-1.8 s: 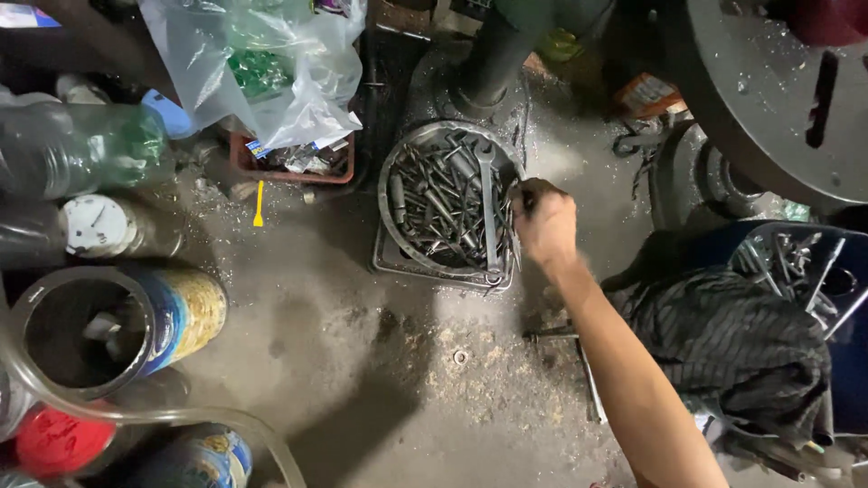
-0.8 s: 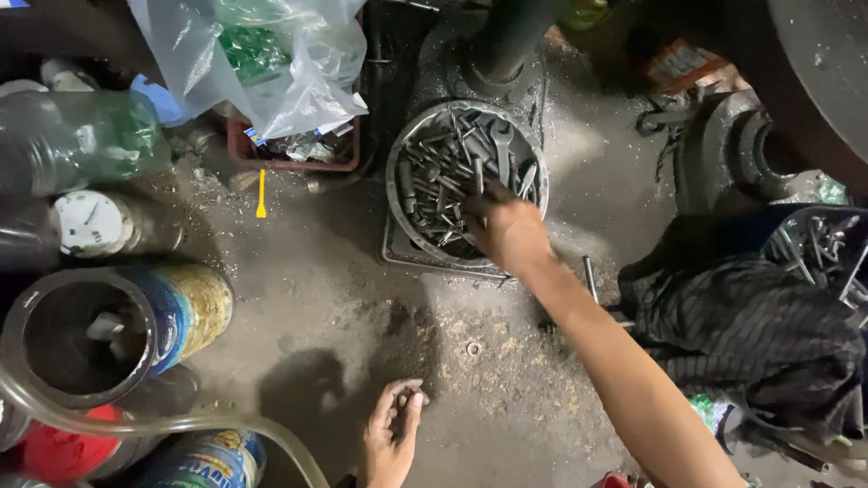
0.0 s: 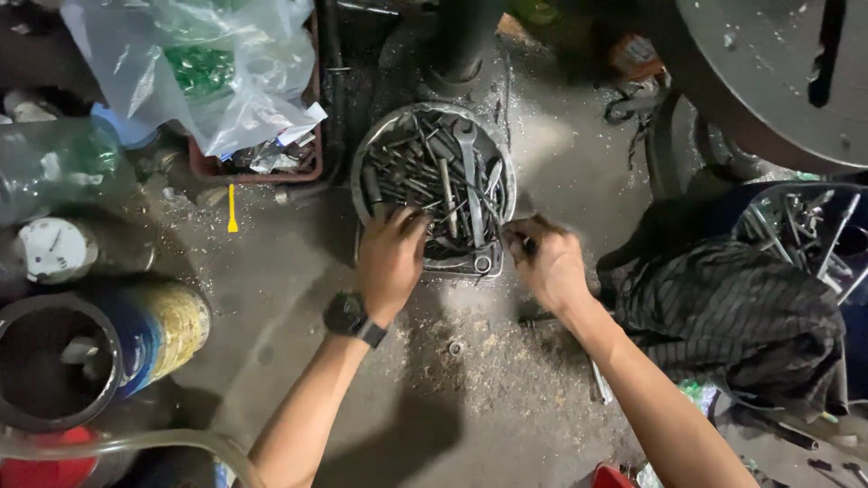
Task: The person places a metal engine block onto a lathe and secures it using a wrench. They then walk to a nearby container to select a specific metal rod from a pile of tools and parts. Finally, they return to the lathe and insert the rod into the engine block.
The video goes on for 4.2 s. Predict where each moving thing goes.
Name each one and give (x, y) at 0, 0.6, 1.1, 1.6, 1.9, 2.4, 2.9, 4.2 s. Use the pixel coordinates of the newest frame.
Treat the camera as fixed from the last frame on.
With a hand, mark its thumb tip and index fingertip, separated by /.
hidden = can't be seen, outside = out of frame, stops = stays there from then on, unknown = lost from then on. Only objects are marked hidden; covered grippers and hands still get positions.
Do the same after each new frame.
thin steel rod: hidden hidden hidden (455, 259) (409, 288) (374, 333) (343, 314) (350, 322)
silver combination wrench: (473, 195) (473, 195) (473, 195) (473, 195) (473, 195) (473, 195) (395, 190) (392, 203)
curved metal calipers: (494, 224) (494, 224) (494, 224) (494, 224) (488, 223) (437, 224) (415, 207) (379, 230)
left hand: (420, 240)/(426, 220) (415, 222)/(408, 218) (411, 240)/(396, 224) (450, 272)/(462, 271) (411, 299)/(411, 290) (367, 324)/(366, 316) (344, 320)/(342, 316) (349, 325)/(354, 316)
right hand: (516, 246)/(512, 230) (503, 255)/(498, 240) (465, 243)/(478, 249) (469, 296)/(462, 304) (482, 238)/(485, 224) (370, 261)/(379, 208) (368, 274)/(378, 244) (442, 223)/(436, 213)

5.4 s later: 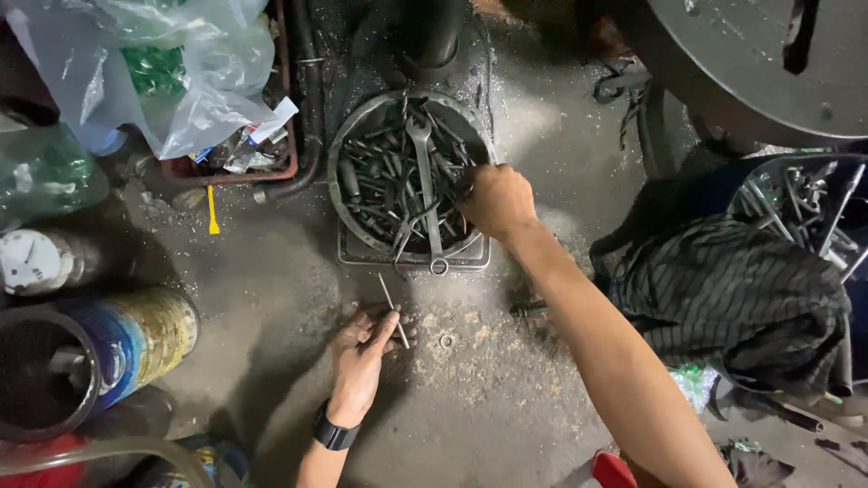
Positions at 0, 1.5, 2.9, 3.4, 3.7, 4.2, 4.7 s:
thin steel rod: (393, 310) (396, 314) (420, 298) (421, 334) (415, 345) (399, 349) (411, 337)
thin dark steel rod: hidden hidden (468, 276) (480, 309) (489, 325) (467, 354) (468, 358)
silver combination wrench: (429, 198) (440, 187) (608, 309) stops
left hand: (394, 320)/(398, 313) (396, 321)/(400, 316) (445, 318)/(442, 318) (467, 353)/(454, 350) (468, 367)/(449, 358) (450, 360)/(435, 343) (455, 357)/(451, 348)
right hand: (460, 205)/(471, 197) (455, 246)/(429, 232) (492, 261)/(480, 241) (481, 344)/(470, 324) (497, 350)/(482, 329) (487, 374)/(476, 370) (483, 368)/(462, 377)

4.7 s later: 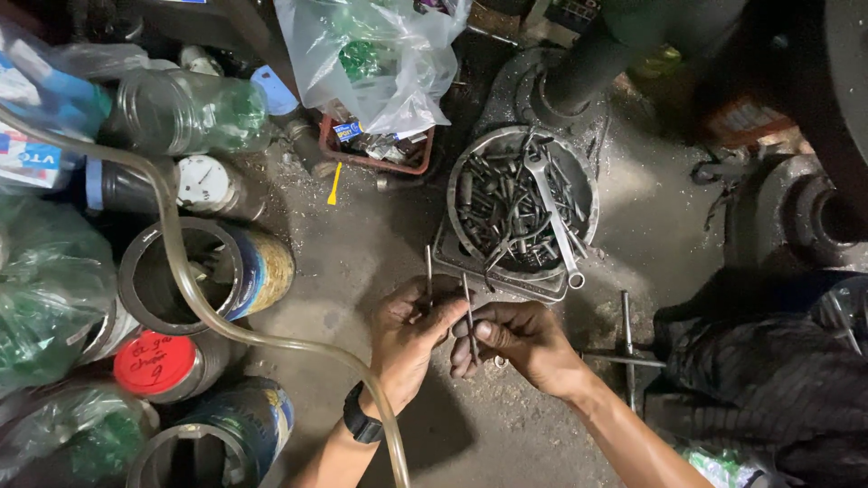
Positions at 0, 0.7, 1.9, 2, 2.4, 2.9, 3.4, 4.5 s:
thin steel rod: (430, 281) (431, 279) (428, 285) (430, 285) (450, 296) (420, 324) (401, 321) (410, 340)
thin dark steel rod: (471, 319) (469, 321) (462, 326) (464, 327) (471, 335) (442, 316) hidden hidden
left hand: (461, 306)/(459, 300) (466, 305)/(461, 297) (465, 312)/(455, 305) (467, 313)/(457, 306) (474, 319)/(472, 316) (425, 335)/(420, 341) (401, 330)/(408, 325) (410, 344)/(419, 337)
right hand: (481, 327)/(462, 335) (476, 331)/(455, 338) (468, 336)/(449, 346) (469, 338)/(450, 345) (471, 349)/(465, 347) (439, 326)/(437, 310) (547, 219)/(544, 221) (504, 222)/(508, 226)

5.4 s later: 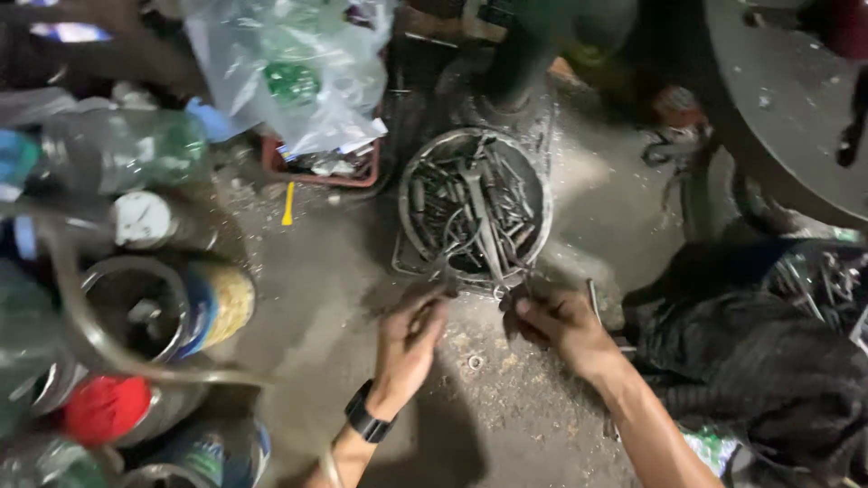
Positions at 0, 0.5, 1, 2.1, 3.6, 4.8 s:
thin steel rod: (445, 282) (504, 307) (477, 311) (467, 308) hidden hidden
long thin steel rod: hidden (531, 325) (487, 291) hidden hidden hidden
left hand: (444, 310)/(450, 292) (505, 313)/(510, 312) (475, 292)/(484, 282) (472, 312)/(470, 305) outside unknown
right hand: (518, 301)/(513, 321) (524, 340)/(509, 346) (498, 331)/(492, 325) (539, 222)/(544, 208) outside unknown

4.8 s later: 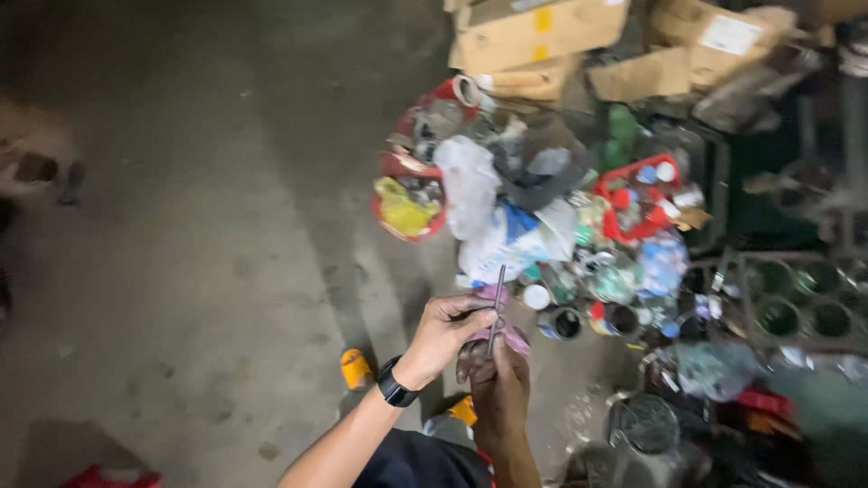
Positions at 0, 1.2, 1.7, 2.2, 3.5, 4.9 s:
thin steel rod: (496, 309) (313, 82) (346, 14) (367, 0) outside (687, 109)
left hand: (492, 317)/(499, 312) (303, 81)/(314, 82) (337, 11)/(342, 12) outside outside (688, 105)/(682, 110)
right hand: (505, 339)/(480, 342) (336, 109)/(325, 111) (352, 43)/(355, 41) (369, 19)/(369, 21) outside (681, 131)/(673, 134)

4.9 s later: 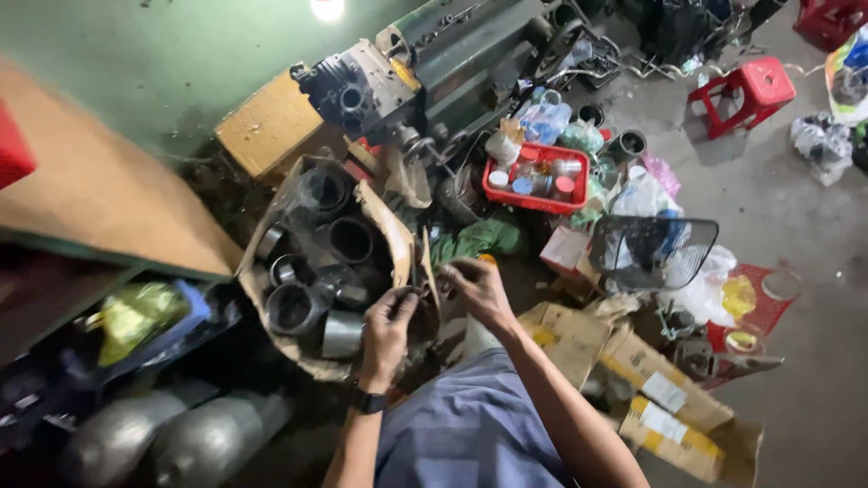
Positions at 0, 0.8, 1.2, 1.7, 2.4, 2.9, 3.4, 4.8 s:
thin steel rod: (418, 289) outside outside outside outside outside hidden outside
black lathe handwheel: hidden (563, 72) (573, 83) (570, 62) (584, 18) (591, 32) (564, 77) outside
left hand: (416, 294)/(421, 293) (410, 9)/(399, 11) outside outside outside outside outside outside
right hand: (445, 268)/(444, 272) (603, 52)/(595, 67) (576, 101)/(577, 101) (598, 81)/(594, 84) (592, 65)/(585, 64) (563, 82)/(564, 77) (562, 99)/(566, 100) outside

